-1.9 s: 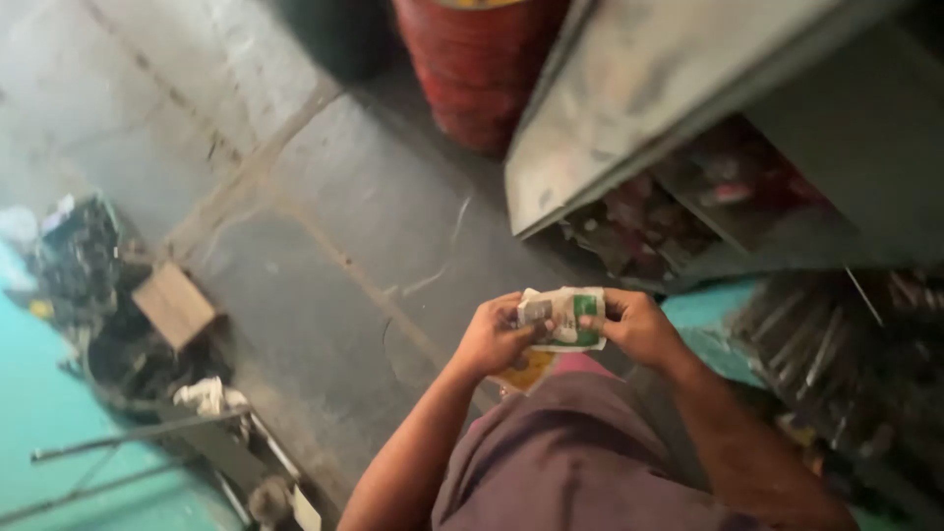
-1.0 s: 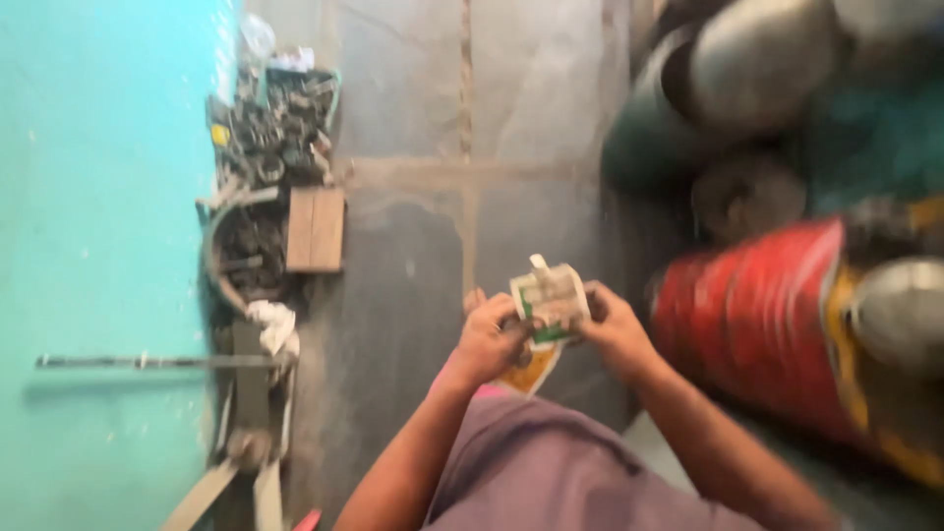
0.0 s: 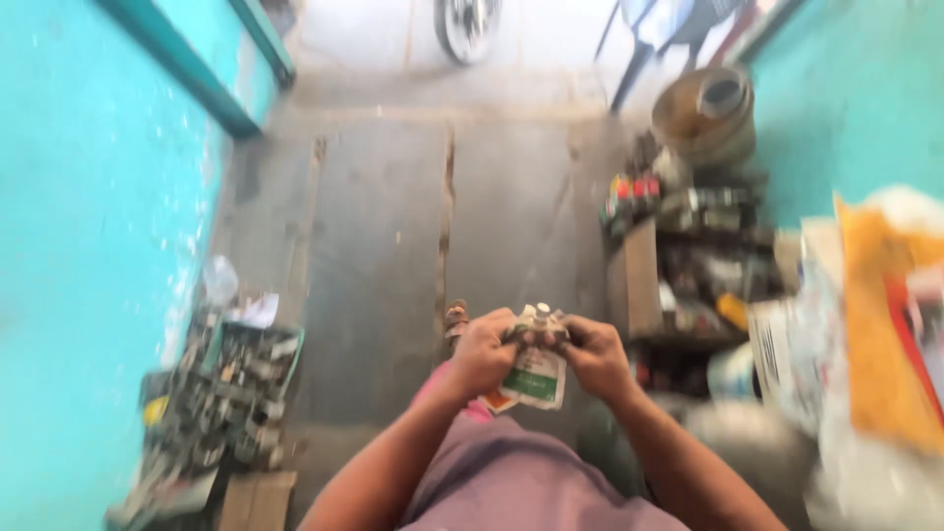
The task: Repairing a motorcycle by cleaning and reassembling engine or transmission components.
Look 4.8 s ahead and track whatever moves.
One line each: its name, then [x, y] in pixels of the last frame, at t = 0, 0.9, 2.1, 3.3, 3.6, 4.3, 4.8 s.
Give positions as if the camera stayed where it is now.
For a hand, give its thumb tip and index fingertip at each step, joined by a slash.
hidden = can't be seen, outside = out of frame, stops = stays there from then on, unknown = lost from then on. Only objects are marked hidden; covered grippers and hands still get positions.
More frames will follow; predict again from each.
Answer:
green and white grease pouch: [535, 369] outside outside outside outside outside outside
yellow and white grease pouch: [499, 400] outside outside outside outside outside outside
left hand: [523, 339]/[525, 337] outside outside outside outside outside outside
right hand: [548, 342]/[544, 338] outside outside outside outside outside outside

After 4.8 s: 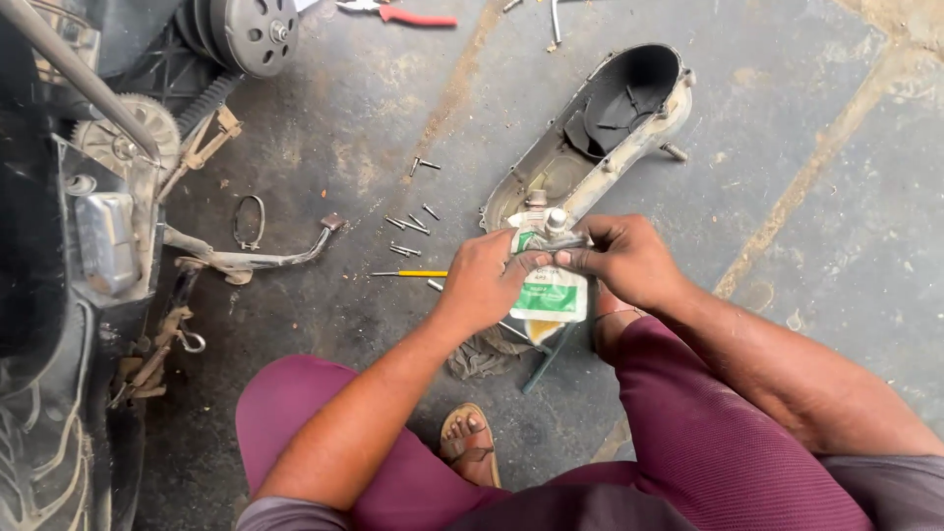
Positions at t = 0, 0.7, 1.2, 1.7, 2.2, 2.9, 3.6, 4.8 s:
green and white grease pouch: [549, 276] [539, 291] [541, 306] [550, 304] [561, 300] [565, 315] [568, 246] [590, 243]
yellow and white grease pouch: [540, 324] [537, 344] [534, 355] [514, 228] [539, 227] [558, 243] [471, 282] [355, 328]
left hand: [545, 255]/[533, 240] [531, 259]/[525, 252] [537, 272]/[532, 258] [529, 276]/[532, 249] [536, 274]/[548, 256] [547, 289]/[560, 273] [500, 286]/[468, 286] [537, 367]/[516, 345]
right hand: [562, 260]/[564, 250] [565, 263]/[555, 223] [565, 278]/[557, 255] [568, 272]/[570, 254] [590, 265]/[580, 223] [594, 276]/[597, 266] [644, 242]/[631, 220] [612, 242]/[626, 222]

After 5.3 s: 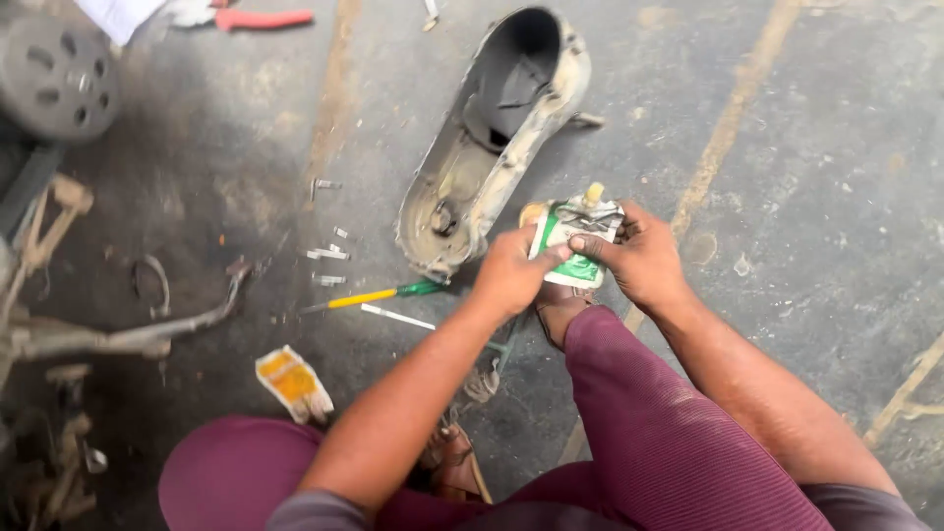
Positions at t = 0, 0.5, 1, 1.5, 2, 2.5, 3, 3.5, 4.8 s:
green and white grease pouch: [575, 243] [563, 278] [537, 287] [523, 286] [533, 293] [543, 313] [516, 302] [506, 291] [507, 233]
left hand: [566, 253]/[561, 244] [550, 250]/[540, 228] [515, 261]/[508, 249] [508, 256]/[492, 225] [523, 278]/[504, 255] [531, 287]/[516, 252] [492, 268]/[491, 258] [479, 253]/[486, 246] [494, 242]/[487, 230]
right hand: [574, 245]/[583, 215] [567, 257]/[573, 220] [544, 257]/[543, 228] [529, 240]/[526, 216] [544, 262]/[537, 222] [554, 264]/[538, 222] [526, 271]/[533, 189] [523, 246]/[525, 173] [510, 238]/[522, 161]

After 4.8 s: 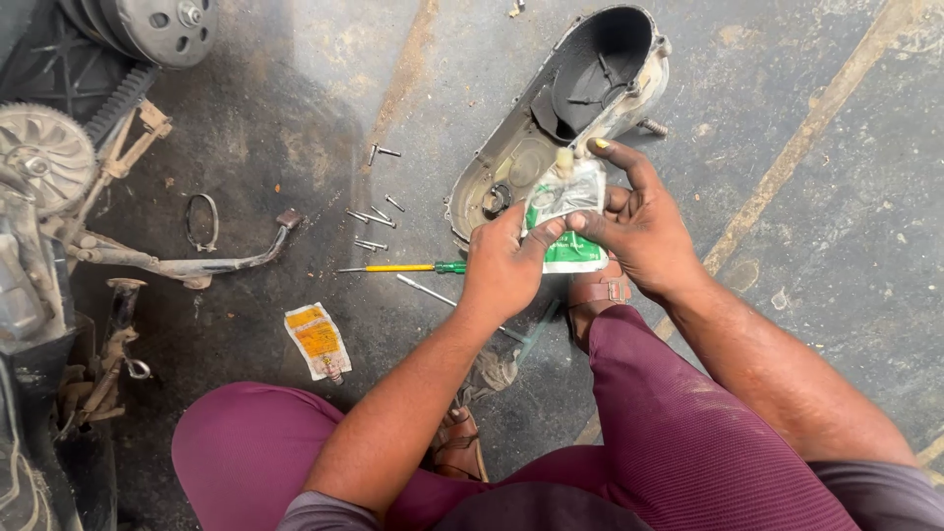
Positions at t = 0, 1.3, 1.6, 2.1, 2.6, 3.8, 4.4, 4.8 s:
green and white grease pouch: [568, 218] [574, 195] [571, 197] [580, 208] [584, 221] [587, 258] [584, 254] [585, 265]
left hand: [556, 224]/[549, 212] [567, 228]/[568, 224] [558, 227]/[563, 217] [573, 225]/[570, 220] [570, 227]/[571, 212] [581, 224]/[572, 215] [567, 217]/[562, 209] [563, 224]/[554, 220]
right hand: [573, 222]/[597, 149] [586, 221]/[617, 131] [582, 226]/[620, 132] [588, 228]/[622, 137] [591, 225]/[615, 138] [600, 228]/[610, 156] [597, 219]/[634, 146] [600, 221]/[627, 151]

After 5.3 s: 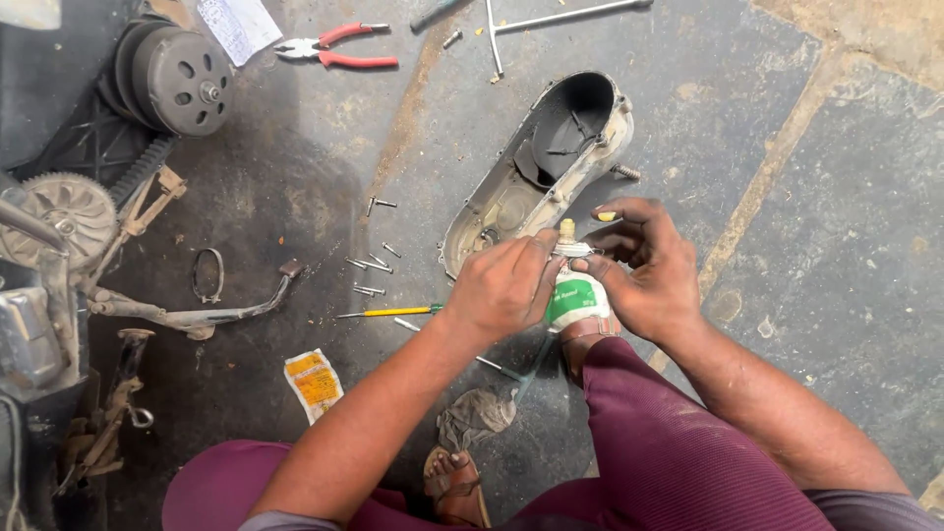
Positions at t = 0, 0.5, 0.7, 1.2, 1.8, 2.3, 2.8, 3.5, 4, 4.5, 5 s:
green and white grease pouch: [575, 289] [583, 287] [581, 291] [593, 300] [588, 311] [575, 317] [353, 371] [264, 375] stops
metal transmission cover: [538, 174] [538, 174] [538, 174] [538, 174] [538, 174] [538, 174] [538, 174] [521, 198] [549, 239] [538, 232] [542, 235]
left hand: [557, 259]/[552, 226] [569, 256]/[559, 228] [556, 259]/[557, 230] [575, 271]/[566, 246] [570, 277]/[562, 249] [565, 293]/[553, 256] [346, 354]/[341, 352] [586, 182]/[578, 163] [598, 284]/[598, 270] [608, 261]/[602, 248] [602, 270]/[607, 256]
right hand: [583, 259]/[610, 210] [590, 258]/[614, 208] [591, 262]/[612, 221] [600, 258]/[626, 231] [590, 277]/[589, 227] [581, 281]/[569, 241] [630, 210]/[666, 145] [694, 230]/[730, 183] [753, 289]/[791, 248] [714, 244]/[741, 201] [631, 282]/[638, 227]

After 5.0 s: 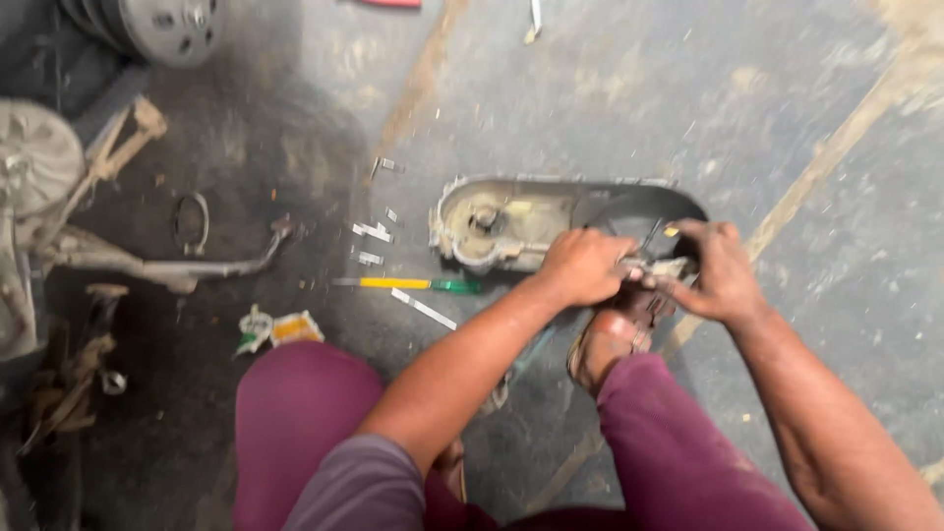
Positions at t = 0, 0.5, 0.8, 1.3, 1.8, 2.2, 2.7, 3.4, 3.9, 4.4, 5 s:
metal transmission cover: [568, 224] [581, 230] [583, 225] [581, 232] [582, 239] [578, 233] [568, 224] [563, 224] [577, 210] [587, 200] [546, 209]
small metal gear shaft: hidden [489, 216] [492, 209] [481, 177] [477, 187] [461, 178] [337, 165] [331, 155] stops
left hand: [626, 269]/[633, 253] [485, 238]/[499, 203] [497, 226]/[497, 202] [499, 186]/[477, 165] [465, 184]/[478, 169] [447, 180]/[458, 160] [345, 172]/[321, 164] [316, 159]/[305, 158] [280, 273]/[280, 286] [276, 334]/[259, 317] [481, 402]/[477, 388]
right hand: [653, 284]/[671, 226] [645, 294]/[672, 240] [654, 281]/[675, 231] [649, 293]/[668, 255] [641, 309]/[660, 272] [648, 301]/[677, 248] [665, 283]/[675, 222] [656, 286]/[668, 222] unknown

